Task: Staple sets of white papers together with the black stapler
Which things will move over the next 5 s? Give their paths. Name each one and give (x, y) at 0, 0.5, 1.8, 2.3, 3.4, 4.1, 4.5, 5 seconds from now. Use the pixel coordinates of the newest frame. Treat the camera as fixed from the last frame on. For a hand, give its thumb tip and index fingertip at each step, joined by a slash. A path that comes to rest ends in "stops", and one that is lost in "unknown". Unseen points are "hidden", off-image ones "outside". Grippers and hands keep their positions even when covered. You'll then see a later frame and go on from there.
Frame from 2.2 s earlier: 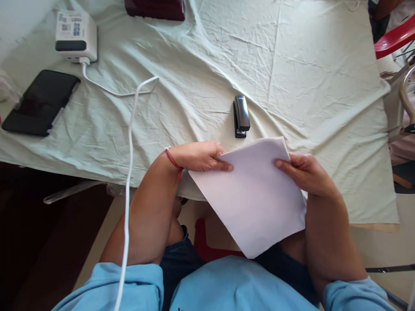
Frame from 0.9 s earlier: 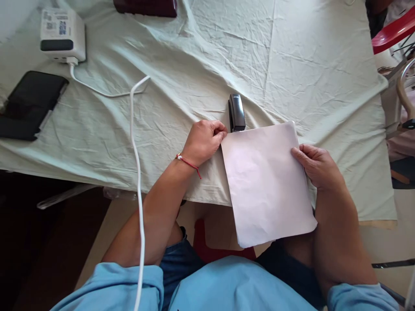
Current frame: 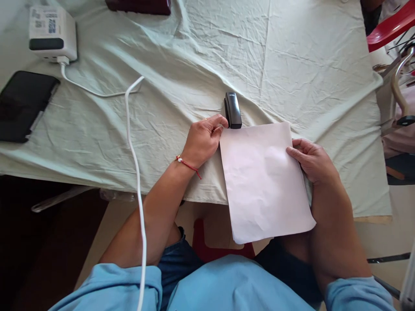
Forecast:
stack of white papers: (265, 181) (265, 182) (276, 172) (281, 159) (251, 141) stops
left hand: (219, 130)/(229, 131) (219, 131)/(231, 135) (222, 130)/(233, 112) (229, 110)/(231, 139) (218, 119)/(213, 122) (220, 115)/(218, 124) (220, 119)/(208, 128) (212, 119)/(200, 112)
right hand: (283, 149)/(286, 148) (284, 149)/(286, 142) (297, 145)/(298, 143) (310, 136)/(312, 129) (275, 133)/(279, 130) (276, 129)/(279, 124) (280, 128)/(289, 127) (283, 124)/(286, 123)

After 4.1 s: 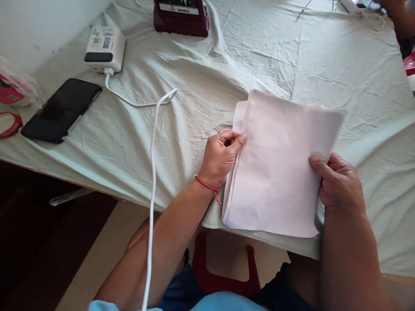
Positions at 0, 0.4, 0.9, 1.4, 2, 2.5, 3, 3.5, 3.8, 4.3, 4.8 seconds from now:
left hand: (250, 134)/(246, 143) (249, 138)/(233, 146) (238, 137)/(228, 129) (241, 138)/(247, 146) (252, 139)/(235, 149) (249, 136)/(235, 148) (248, 138)/(224, 125) (257, 139)/(251, 138) (255, 138)/(251, 136) (259, 141)/(253, 140) (261, 142)/(254, 139)
right hand: (309, 155)/(310, 148) (314, 154)/(322, 154) (317, 150)/(319, 148) (318, 151)/(320, 149) (316, 152)/(318, 154) (315, 152)/(322, 155) (315, 153)/(321, 155) (319, 151)/(324, 156) (320, 151)/(325, 156) (324, 150)/(327, 154) (328, 152)/(336, 152)

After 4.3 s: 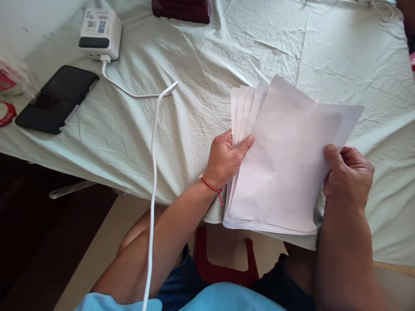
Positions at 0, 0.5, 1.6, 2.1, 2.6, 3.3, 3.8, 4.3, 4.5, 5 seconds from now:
stack of white papers: (283, 157) (283, 160) (287, 163) (287, 163) (287, 164) (279, 163) (264, 137) (271, 133) (304, 91) (305, 122)
left hand: (264, 134)/(257, 134) (265, 136)/(257, 133) (263, 135)/(258, 135) (265, 135)/(258, 136) (267, 137)/(259, 139) (262, 136)/(255, 139) (237, 117)/(227, 120) (232, 114)/(224, 116) (230, 107)/(219, 108) (219, 89)/(224, 108)
right hand: (326, 145)/(329, 150) (331, 147)/(338, 148) (349, 151)/(350, 157) (346, 148)/(347, 154) (346, 147)/(346, 154) (322, 148)/(326, 151) (310, 158)/(303, 158) (287, 165)/(294, 156) (304, 160)/(316, 156) (329, 152)/(336, 151)

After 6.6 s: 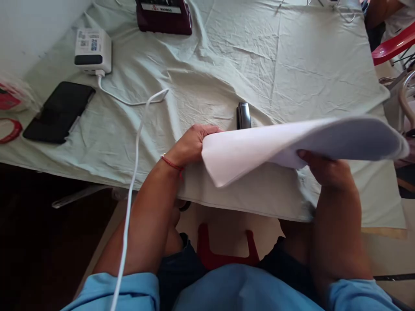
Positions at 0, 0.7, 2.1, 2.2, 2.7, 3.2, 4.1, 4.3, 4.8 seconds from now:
stack of white papers: (289, 145) (262, 193) (280, 195) (279, 195) (280, 188) (301, 174) (270, 145) (265, 144) (266, 142)
left hand: (230, 148)/(230, 143) (240, 173)/(226, 180) (235, 134)/(248, 117) (236, 132)/(250, 123) (235, 137)/(250, 125) (247, 116)/(246, 139) (243, 127)/(235, 137) (241, 125)/(224, 136) (235, 118)/(228, 135)
right hand: (298, 152)/(305, 146) (304, 167)/(292, 151) (293, 160)/(298, 170) (293, 160)/(297, 169) (299, 155)/(298, 156) (327, 146)/(325, 144) (296, 140)/(302, 138) (293, 142)/(299, 140) (297, 139)/(305, 138)

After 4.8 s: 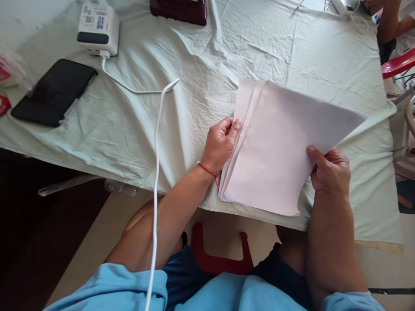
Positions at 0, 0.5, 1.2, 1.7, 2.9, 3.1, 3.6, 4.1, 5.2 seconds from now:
stack of white papers: (276, 147) (276, 146) (280, 145) (277, 147) (278, 146) (277, 146) (283, 148) (274, 148) (239, 122)
left hand: (248, 119)/(238, 135) (253, 126)/(245, 133) (248, 121)/(241, 128) (258, 125)/(250, 133) (258, 126)/(251, 128) (261, 132)/(252, 131) (260, 133)/(252, 131) (259, 128)/(253, 131) (217, 105)/(214, 107)
right hand: (308, 147)/(315, 146) (310, 146)/(318, 149) (316, 147)/(322, 146) (311, 147)/(316, 145) (313, 147)/(318, 146) (312, 146)/(317, 147) (328, 147)/(332, 150) (312, 143)/(317, 149) (313, 154)/(298, 171)

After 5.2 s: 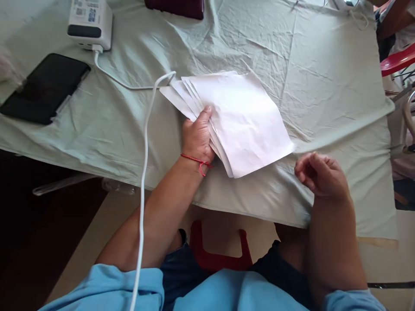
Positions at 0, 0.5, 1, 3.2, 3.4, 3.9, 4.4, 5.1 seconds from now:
stack of white papers: (237, 119) (252, 126) (302, 106) (297, 120) (279, 151) (268, 195) (277, 192) (288, 204)
left hand: (214, 102)/(211, 104) (233, 110)/(227, 109) (230, 100)/(222, 104) (247, 130)/(244, 131) (248, 149)/(246, 152) (248, 179)/(238, 184) (239, 142)/(243, 134) (237, 138)/(240, 124)
right hand: (312, 151)/(296, 169) (282, 147)/(279, 143) (314, 156)/(328, 147) unknown

